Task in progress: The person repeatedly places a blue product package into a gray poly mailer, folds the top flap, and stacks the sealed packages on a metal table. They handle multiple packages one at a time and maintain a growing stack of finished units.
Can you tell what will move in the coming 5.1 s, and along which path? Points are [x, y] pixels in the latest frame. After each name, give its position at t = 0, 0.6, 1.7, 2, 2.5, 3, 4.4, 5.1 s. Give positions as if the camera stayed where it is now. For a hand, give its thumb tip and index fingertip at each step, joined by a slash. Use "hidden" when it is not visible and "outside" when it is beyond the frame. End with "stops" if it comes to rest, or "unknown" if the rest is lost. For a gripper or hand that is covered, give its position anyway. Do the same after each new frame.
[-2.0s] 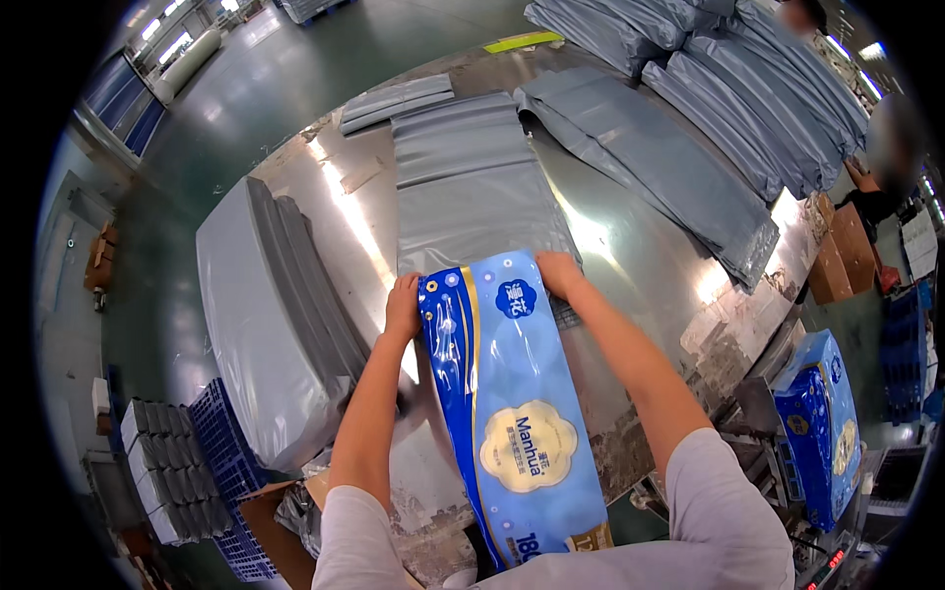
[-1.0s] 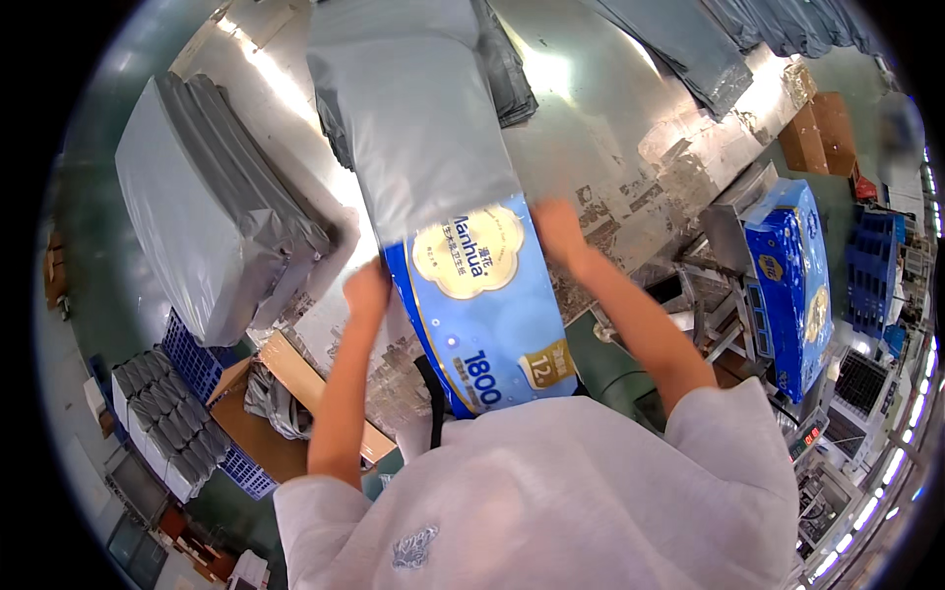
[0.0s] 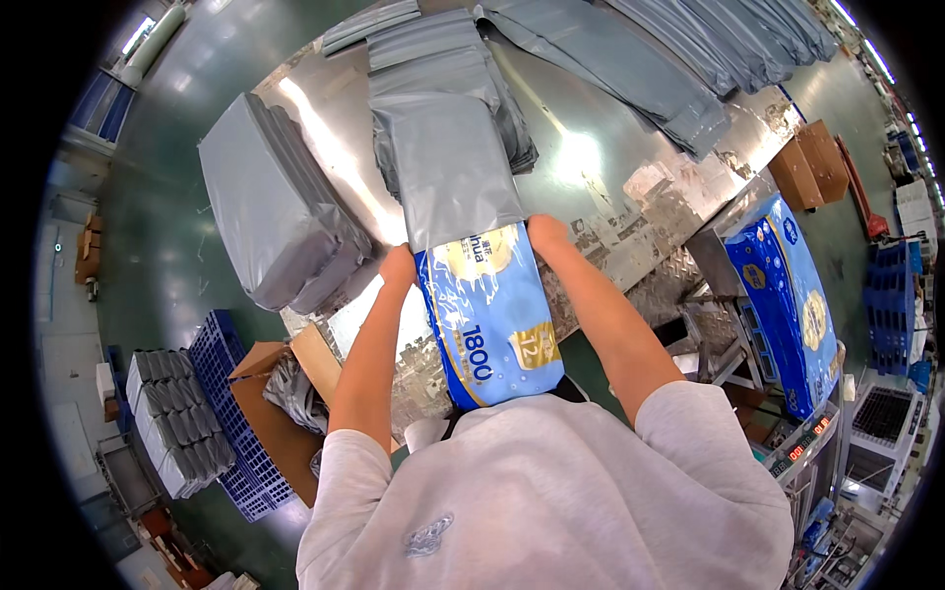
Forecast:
blue tissue package: [481, 288] [507, 369] hidden hidden hidden hidden hidden hidden
gray poly mailer: [450, 170] [464, 230] [454, 184] [448, 185] [444, 178] [443, 162] [241, 181] [242, 170]
blue tissue package: [786, 302] [786, 302] [786, 302] [786, 302] [786, 302] [786, 302] [786, 302] [758, 232]
left hand: [410, 253]/[409, 246] [449, 390]/[444, 386] [532, 330]/[526, 325] [351, 396]/[349, 397] [406, 336]/[415, 319] [413, 295]/[416, 296] [247, 306]/[251, 297] [433, 308]/[428, 299]
right hand: [529, 226]/[534, 225] [564, 360]/[567, 352] [546, 320]/[544, 326] [556, 316]/[553, 323] [556, 289]/[526, 282] [547, 253]/[553, 260] [346, 216]/[349, 193] [664, 155]/[667, 152]

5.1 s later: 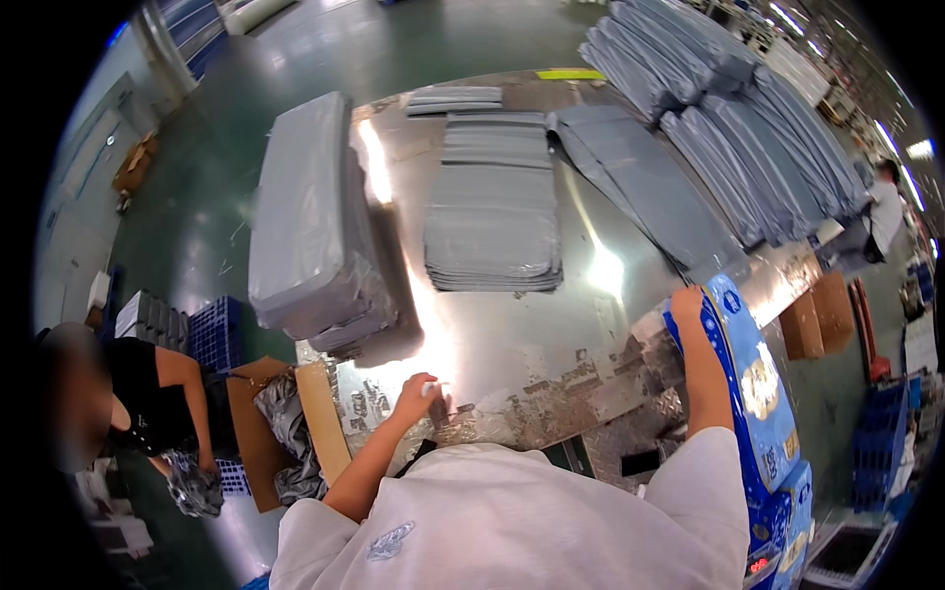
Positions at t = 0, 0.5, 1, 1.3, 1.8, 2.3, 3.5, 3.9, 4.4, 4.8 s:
blue tissue package: [746, 381] [602, 336] [533, 312] [512, 323] [486, 360] [485, 355] [479, 466] [487, 403] hidden hidden
gray poly mailer: [492, 224] [492, 224] [492, 224] [492, 224] [492, 224] [487, 199] [490, 327] [492, 286] stops
left hand: [434, 391]/[432, 381] [467, 416]/[471, 408] [482, 376]/[480, 363] [464, 365]/[478, 362] [422, 297]/[425, 283] [445, 242]/[449, 233] [423, 439]/[421, 438] [433, 421]/[428, 416] [492, 428]/[490, 424] [505, 431]/[503, 426]
right hand: [676, 299]/[679, 297] [515, 296]/[519, 297] [586, 294]/[591, 290] [566, 355]/[544, 359] [556, 293]/[556, 288] [541, 235]/[543, 233] [535, 445]/[540, 442] [533, 429]/[542, 420] [533, 427]/[534, 433] [527, 421]/[525, 425]

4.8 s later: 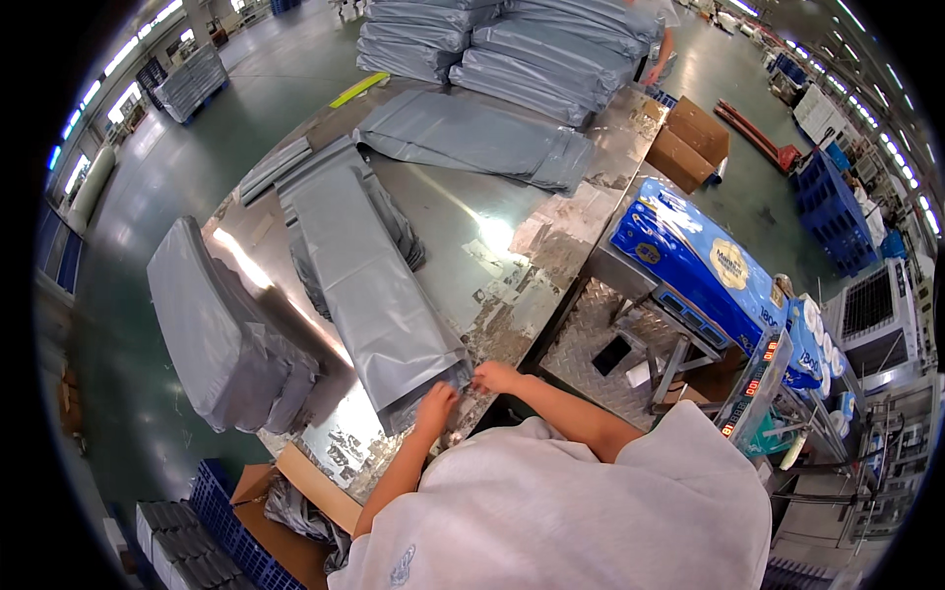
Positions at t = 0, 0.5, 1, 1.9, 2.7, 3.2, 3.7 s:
gray poly mailer: [366, 288] [367, 298] [368, 280] [361, 272] [175, 313] [179, 305] [179, 305]
blue tissue package: [706, 263] [706, 263] [706, 263] [706, 263] [706, 263] [707, 265] [645, 259]
left hand: [458, 399]/[453, 396] [375, 579]/[372, 585] [377, 409]/[386, 395] [356, 354]/[362, 353] [162, 411]/[172, 405] [330, 449]/[325, 444] [366, 428]/[360, 417]
right hand: [473, 381]/[475, 386] [492, 382]/[491, 381] [457, 365]/[445, 360] [418, 306]/[414, 311] [219, 342]/[225, 329] [622, 221]/[624, 210] [565, 272]/[567, 267]

